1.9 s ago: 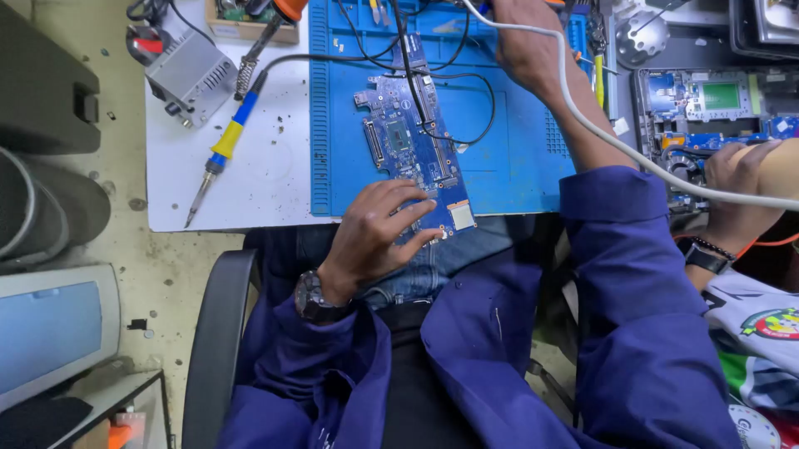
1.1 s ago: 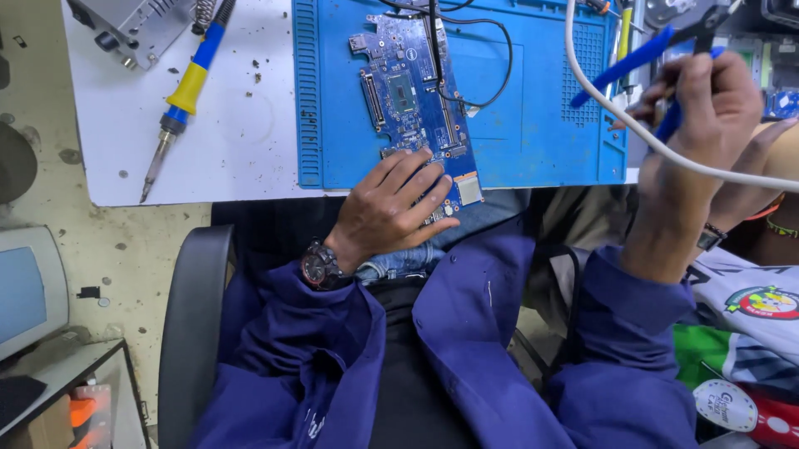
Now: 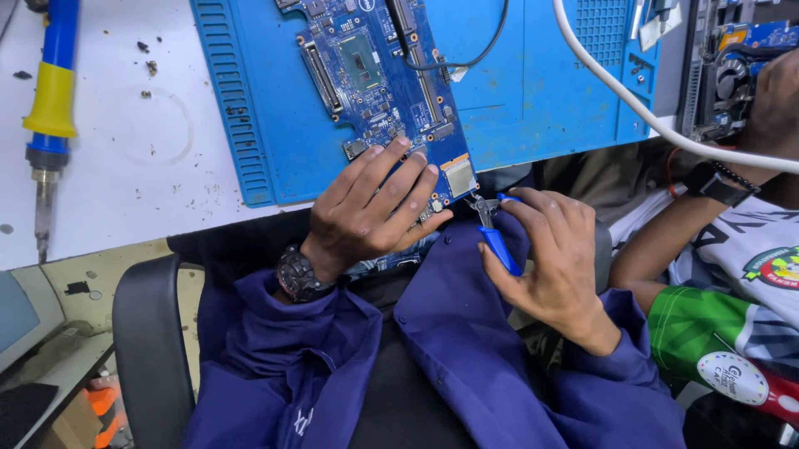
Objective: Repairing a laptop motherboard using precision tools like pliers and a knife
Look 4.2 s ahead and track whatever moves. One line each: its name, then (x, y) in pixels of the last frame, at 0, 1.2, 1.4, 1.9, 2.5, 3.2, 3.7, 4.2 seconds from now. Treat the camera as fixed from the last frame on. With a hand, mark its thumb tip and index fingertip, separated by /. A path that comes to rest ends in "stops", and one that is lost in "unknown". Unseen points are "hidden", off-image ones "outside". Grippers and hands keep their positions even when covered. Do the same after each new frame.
blue-handled cutting pliers: (497, 227) (508, 224) (505, 226) (502, 231) (535, 202) (561, 83) stops
right hand: (478, 245)/(504, 204) (488, 233)/(512, 201) (487, 237)/(509, 200) (485, 239)/(503, 212) (524, 207)/(545, 179) (499, 192)/(479, 188) (491, 188)/(477, 180) (482, 190)/(494, 184)

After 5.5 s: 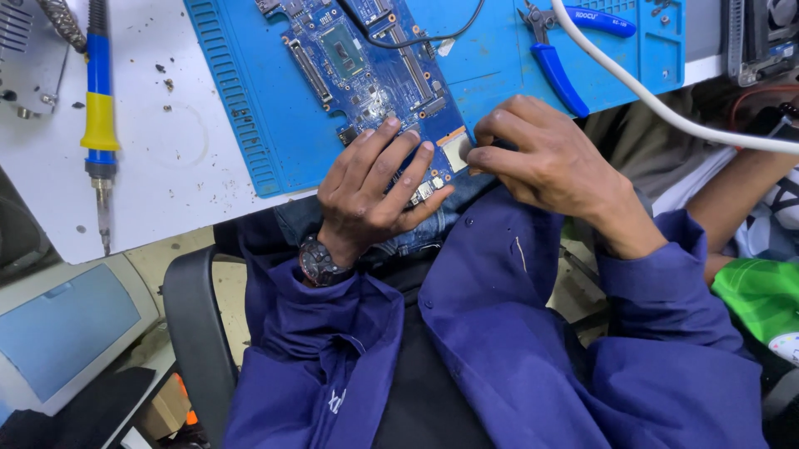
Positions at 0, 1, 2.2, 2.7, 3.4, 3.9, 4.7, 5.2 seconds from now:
right hand: (482, 158)/(470, 156) (469, 157)/(480, 139) (476, 156)/(476, 146) (465, 167)/(461, 158) (484, 155)/(485, 151) (469, 159)/(474, 153) (490, 149)/(484, 146) (480, 179)/(476, 153)

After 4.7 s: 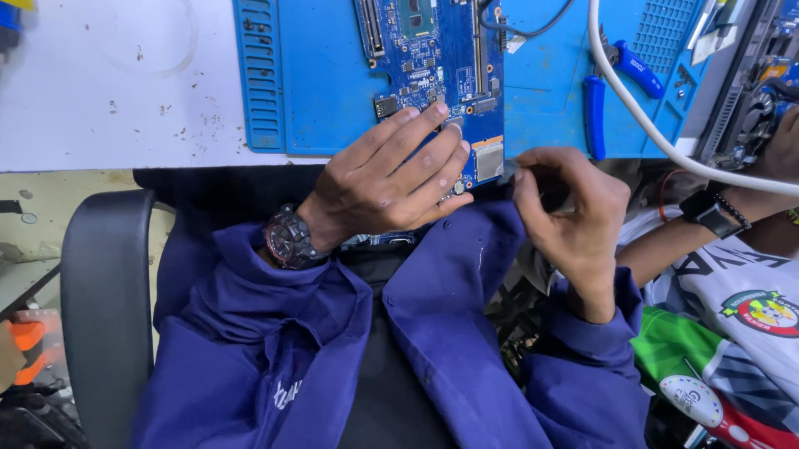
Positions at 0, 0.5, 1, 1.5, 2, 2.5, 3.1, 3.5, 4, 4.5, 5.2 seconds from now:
blue-handled cutting pliers: (608, 72) (608, 72) (608, 72) (608, 72) (609, 95) (527, 211) (528, 215) (527, 215) (529, 219) (527, 216) (522, 224)
right hand: (527, 166)/(523, 162) (507, 194)/(507, 165) (508, 194)/(499, 174) (600, 111)/(651, 60) (593, 107)/(638, 52) (509, 215)/(546, 175) (510, 217)/(550, 179) (509, 216)/(543, 184) (510, 219)/(548, 185) (509, 217)/(546, 183) (503, 224)/(541, 191)

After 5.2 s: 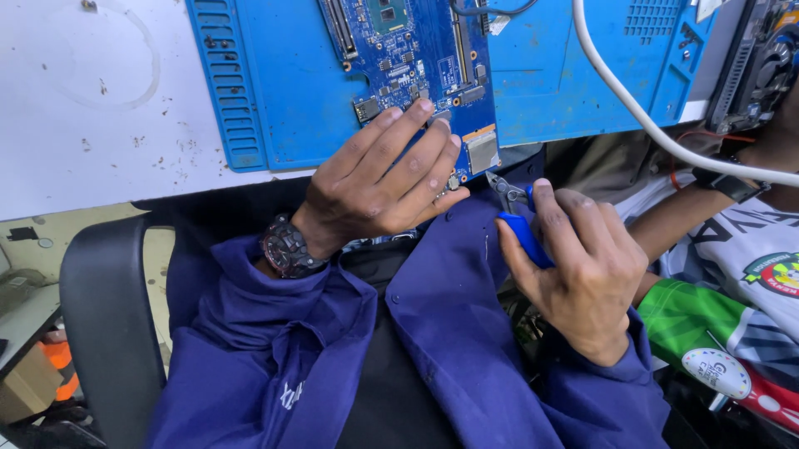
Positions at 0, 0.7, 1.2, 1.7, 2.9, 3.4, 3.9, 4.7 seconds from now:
blue-handled cutting pliers: (521, 216) (522, 209) (508, 218) (532, 207) (569, 71) stops
left hand: (477, 188)/(457, 136) (478, 188)/(456, 139) (475, 189)/(455, 139) (477, 189)/(458, 141) (624, 225)/(638, 215) (489, 166)/(493, 175) (503, 182)/(482, 181) (501, 163)/(477, 160)
right hand: (500, 218)/(536, 182) (501, 214)/(540, 175) (488, 225)/(524, 186) (513, 215)/(551, 172) (567, 190)/(559, 188) (545, 190)/(549, 171) outside outside

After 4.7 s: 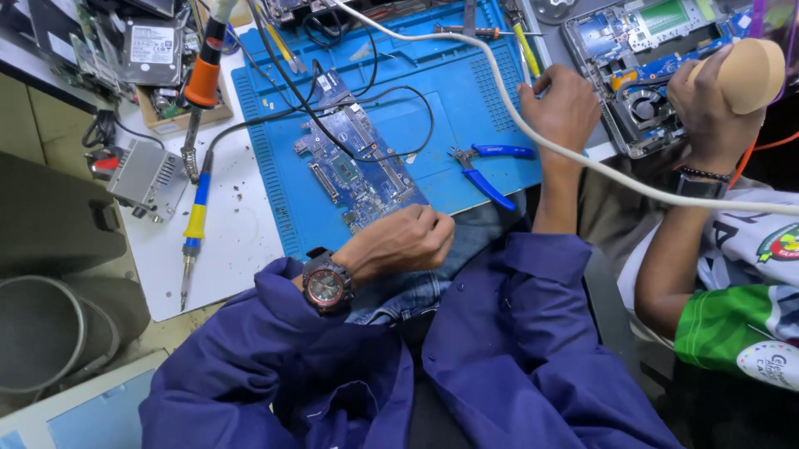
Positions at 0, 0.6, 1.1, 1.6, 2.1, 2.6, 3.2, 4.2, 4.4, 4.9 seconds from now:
silver precision knife: (524, 65) (470, 190) (452, 223) (499, 223) (494, 235) (459, 230) (445, 245) stops
left hand: (438, 226)/(429, 231) (434, 231)/(432, 193) (420, 216)/(419, 213) (445, 263)/(433, 191) (432, 242)/(429, 185) (433, 255)/(421, 184) (439, 228)/(419, 184) (431, 215)/(425, 197) (434, 214)/(423, 196) (445, 226)/(426, 194)
right hand: (521, 84)/(536, 94) (513, 209)/(508, 202) (484, 234)/(482, 231) (503, 232)/(502, 217) (480, 235)/(488, 219) (454, 232)/(458, 225) (446, 252)/(452, 246) (446, 257)/(450, 249) (451, 261)/(454, 252) (446, 255)/(450, 247)

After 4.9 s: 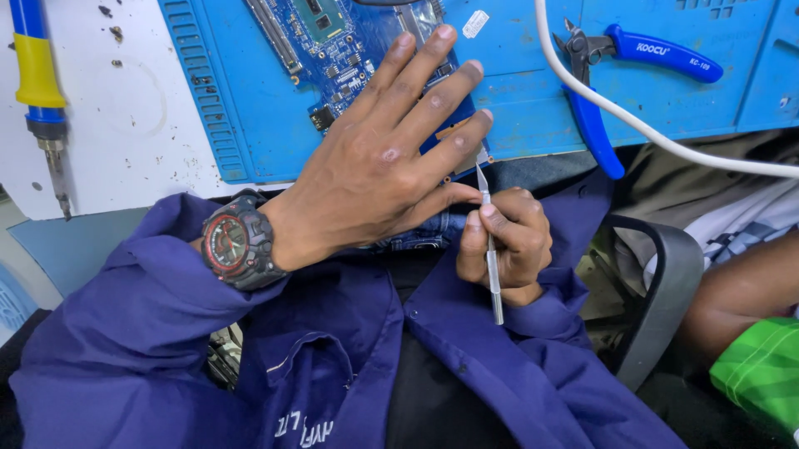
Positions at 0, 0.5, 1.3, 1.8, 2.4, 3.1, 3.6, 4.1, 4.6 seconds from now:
left hand: (496, 194)/(481, 119) (501, 201)/(481, 122) (502, 188)/(480, 122) (502, 193)/(479, 122) (502, 200)/(482, 119) (509, 199)/(479, 122) (508, 187)/(479, 122) (483, 151)/(476, 123) (507, 190)/(476, 121)

